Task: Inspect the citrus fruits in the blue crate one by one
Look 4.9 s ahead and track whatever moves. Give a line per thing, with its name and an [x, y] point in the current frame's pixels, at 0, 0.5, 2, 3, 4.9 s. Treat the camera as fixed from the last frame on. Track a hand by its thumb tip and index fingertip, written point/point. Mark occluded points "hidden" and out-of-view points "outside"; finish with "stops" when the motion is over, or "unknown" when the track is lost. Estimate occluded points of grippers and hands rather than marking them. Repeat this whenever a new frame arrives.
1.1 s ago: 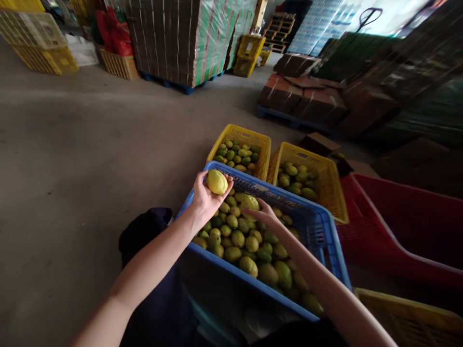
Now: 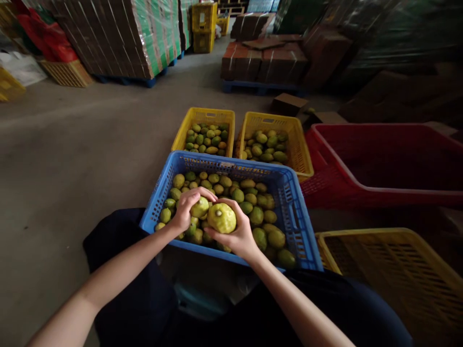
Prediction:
small yellow lemon: [200, 206] [205, 204] [210, 203] [214, 191] [209, 200]
large bumpy yellow lemon: [221, 219] [227, 210] [232, 210] [244, 193] [232, 210]
left hand: [199, 194]/[205, 203] [206, 190]/[211, 194] [207, 191]/[215, 203] [220, 207]/[217, 180] [206, 185]/[213, 196]
right hand: [206, 231]/[215, 205] [226, 201]/[225, 198] [235, 197]/[227, 201] [232, 207]/[246, 180] [236, 194]/[229, 200]

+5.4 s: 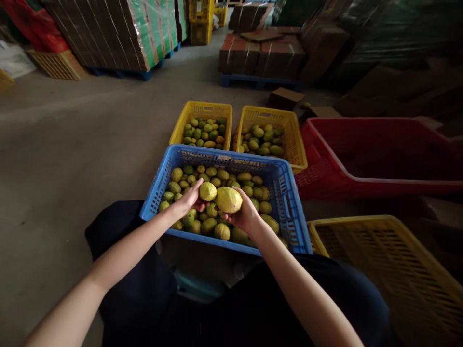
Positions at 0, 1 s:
small yellow lemon: [208, 191] [213, 181]
large bumpy yellow lemon: [229, 200] [238, 180]
left hand: [203, 178]/[213, 192] [216, 192]/[218, 172]
right hand: [230, 188]/[219, 193] [235, 188]/[241, 170]

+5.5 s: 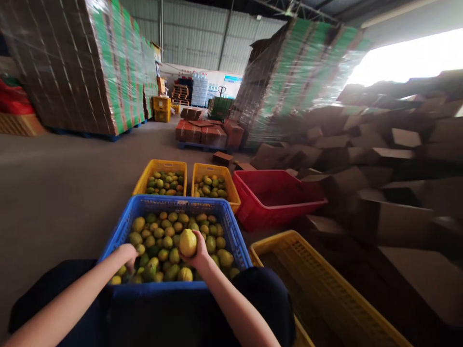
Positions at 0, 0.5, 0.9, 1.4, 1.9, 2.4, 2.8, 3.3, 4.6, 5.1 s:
long yellow-green lemon: hidden hidden hidden hidden [183, 218] [183, 224] [180, 242] [216, 207] [191, 226] [185, 237]
small smooth yellow lemon: hidden hidden hidden hidden hidden hidden hidden hidden [161, 215] [166, 240]
left hand: [158, 250]/[155, 239] [140, 256]/[139, 251] [142, 255]/[141, 251] [149, 254]/[149, 248] [143, 244]/[143, 236] [145, 244]/[144, 240] [149, 248]/[147, 246] [146, 251]/[148, 252] [162, 212]/[162, 213] [170, 252]/[173, 235]

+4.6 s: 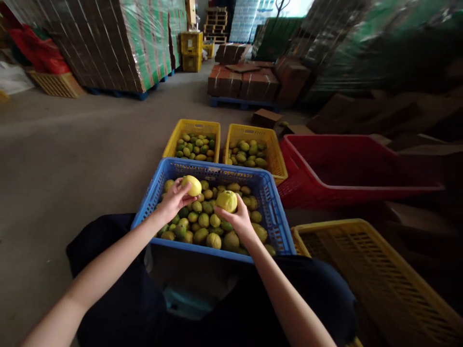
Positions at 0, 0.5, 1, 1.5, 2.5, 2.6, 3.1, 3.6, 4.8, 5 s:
long yellow-green lemon: [226, 201] [219, 214] [216, 221] [226, 202] [208, 212] [207, 211] [211, 216] [218, 218] [227, 202] [226, 202]
small smooth yellow lemon: [191, 186] [198, 215] [201, 213] [204, 202] [190, 203] [189, 203] [194, 207] [193, 206] [206, 204] [206, 203]
left hand: [193, 183]/[192, 183] [203, 229]/[205, 210] [198, 198]/[203, 218] [206, 204]/[203, 196] [190, 183]/[203, 190] [189, 185]/[201, 190] [190, 195]/[197, 195] [191, 197]/[201, 195] [212, 220]/[214, 196] [210, 217]/[211, 192]
right hand: [216, 208]/[225, 199] [204, 225]/[216, 203] [216, 206]/[207, 218] [215, 208]/[228, 198] [214, 212]/[213, 207] [215, 211]/[211, 208] [211, 208]/[206, 208] [218, 202]/[213, 208] [215, 217]/[230, 192] [215, 218]/[232, 196]

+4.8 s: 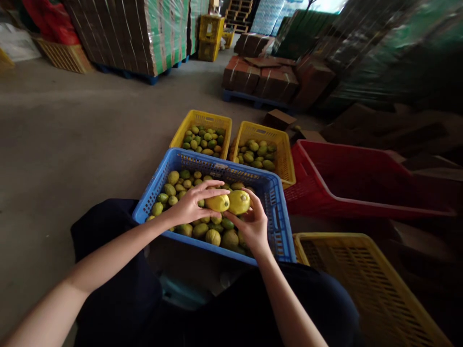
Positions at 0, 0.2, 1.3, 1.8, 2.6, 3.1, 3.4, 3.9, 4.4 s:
long yellow-green lemon: [238, 201] [237, 201] [221, 209] [222, 211] [223, 214] [229, 213] [231, 208] [241, 198] [240, 196]
small smooth yellow lemon: [218, 200] [217, 199] [206, 194] [204, 210] [202, 202] [204, 200] [205, 194] [218, 195] [217, 185]
left hand: [222, 217]/[227, 193] [219, 214]/[224, 189] [206, 182]/[214, 182] [209, 186]/[222, 188] [199, 191]/[209, 190] [198, 193]/[213, 203] [201, 186]/[212, 195] [222, 212]/[219, 186] [213, 188]/[210, 181]
right hand: [223, 215]/[241, 191] [224, 216]/[243, 196] [229, 202]/[221, 200] unknown

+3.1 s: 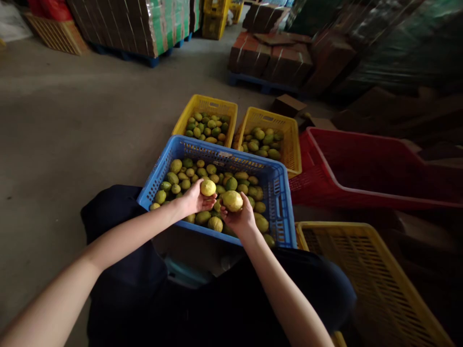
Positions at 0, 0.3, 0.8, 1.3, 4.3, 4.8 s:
long yellow-green lemon: [232, 200] [235, 196] [246, 186] [245, 184] [237, 191] hidden
small smooth yellow lemon: [208, 188] [208, 182] [223, 182] [222, 172] hidden hidden
left hand: [202, 181]/[217, 190] [205, 174]/[216, 183] [226, 199]/[224, 173] [217, 175]/[214, 168] [191, 189]/[191, 184] [188, 189]/[186, 184]
right hand: [238, 193]/[228, 195] [243, 187]/[235, 190] [236, 197]/[262, 175] [247, 193]/[253, 181] [253, 169]/[245, 169] [249, 184]/[251, 186]

